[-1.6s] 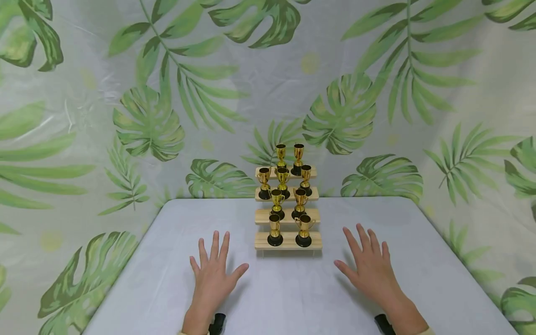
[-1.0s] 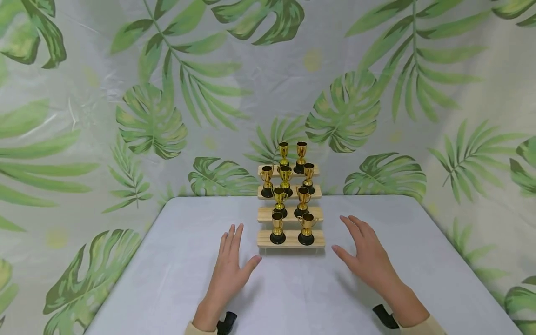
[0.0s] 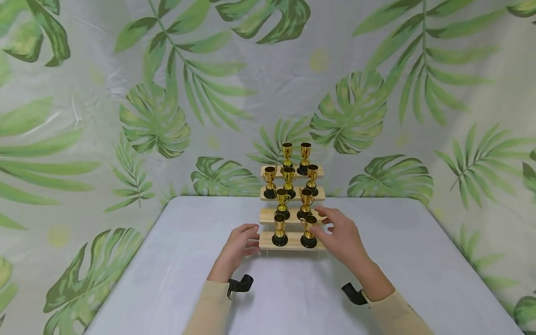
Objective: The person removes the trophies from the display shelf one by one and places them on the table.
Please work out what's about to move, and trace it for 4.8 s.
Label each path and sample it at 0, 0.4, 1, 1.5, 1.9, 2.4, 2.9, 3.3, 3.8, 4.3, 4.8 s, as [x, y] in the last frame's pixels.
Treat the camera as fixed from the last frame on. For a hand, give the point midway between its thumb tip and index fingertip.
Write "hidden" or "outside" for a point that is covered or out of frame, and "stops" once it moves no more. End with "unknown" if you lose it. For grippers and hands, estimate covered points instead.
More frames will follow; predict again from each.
small gold trophy: [309, 232] [310, 232] [316, 228] [329, 220] [337, 217] [343, 217] [345, 223] [346, 226] stops
right hand: [315, 218] [312, 220] [318, 217] [332, 209] [340, 206] [346, 205] [348, 211] [350, 215] [350, 218] [350, 218] [352, 214]

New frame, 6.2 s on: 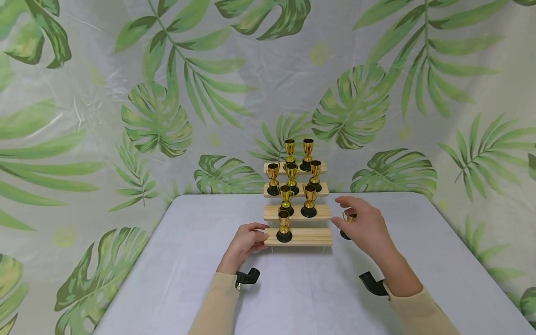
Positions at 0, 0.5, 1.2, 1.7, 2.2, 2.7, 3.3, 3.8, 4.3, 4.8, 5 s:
small gold trophy: [284, 226] [284, 226] [284, 226] [283, 226] [284, 226] [288, 228] [308, 228] [324, 227] [341, 227] [351, 230] [354, 233]
right hand: [337, 209] [324, 213] [290, 216] [282, 214] [283, 215] [288, 216] [308, 217] [324, 215] [343, 215] [353, 219] [356, 221]

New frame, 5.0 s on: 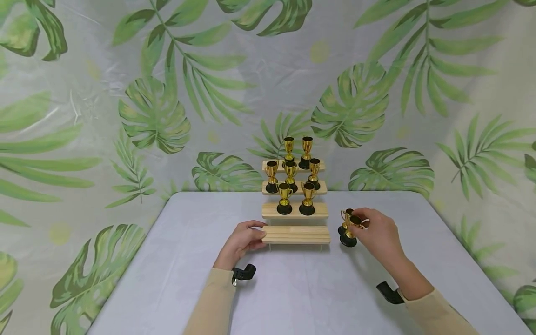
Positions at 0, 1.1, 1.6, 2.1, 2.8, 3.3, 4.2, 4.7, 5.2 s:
small gold trophy: [352, 232] [349, 238] [349, 238] [347, 239] [342, 227] stops
right hand: [354, 219] [353, 225] [353, 226] [353, 223] [347, 210] [332, 200] [311, 187] stops

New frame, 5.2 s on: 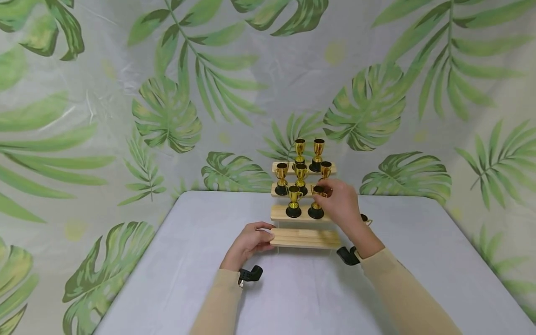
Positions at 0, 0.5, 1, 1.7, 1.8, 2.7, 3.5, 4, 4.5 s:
small gold trophy: [317, 202] [318, 203] [321, 207] [336, 211] [338, 212] [352, 230] [357, 252] [353, 260] [350, 263]
right hand: [317, 191] [318, 191] [322, 195] [337, 198] [339, 200] [353, 219] [358, 239] [354, 247] [351, 251]

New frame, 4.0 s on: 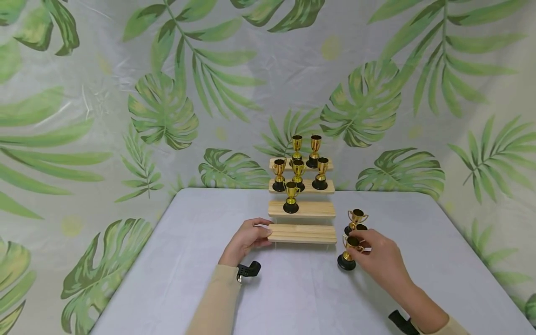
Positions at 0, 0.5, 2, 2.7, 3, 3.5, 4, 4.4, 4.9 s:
right hand: [351, 242] [347, 246] [344, 237] [331, 224] [324, 215] [310, 202] [301, 194] [297, 188] [292, 185]

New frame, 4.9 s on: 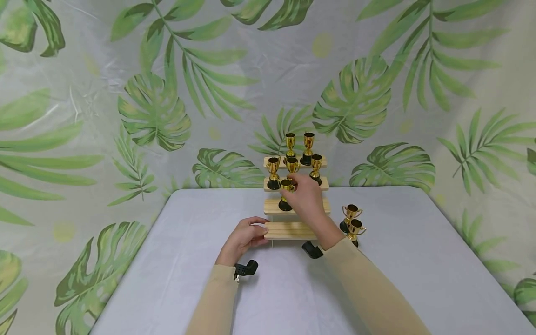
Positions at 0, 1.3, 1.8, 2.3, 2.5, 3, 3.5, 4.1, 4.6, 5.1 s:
small gold trophy: [286, 195] [296, 203] [305, 208] [314, 216] [317, 219] [321, 233] [320, 245] [318, 249] stops
right hand: [286, 183] [294, 193] [304, 197] [314, 205] [317, 209] [321, 224] [320, 235] [318, 239] [318, 242] [319, 243]

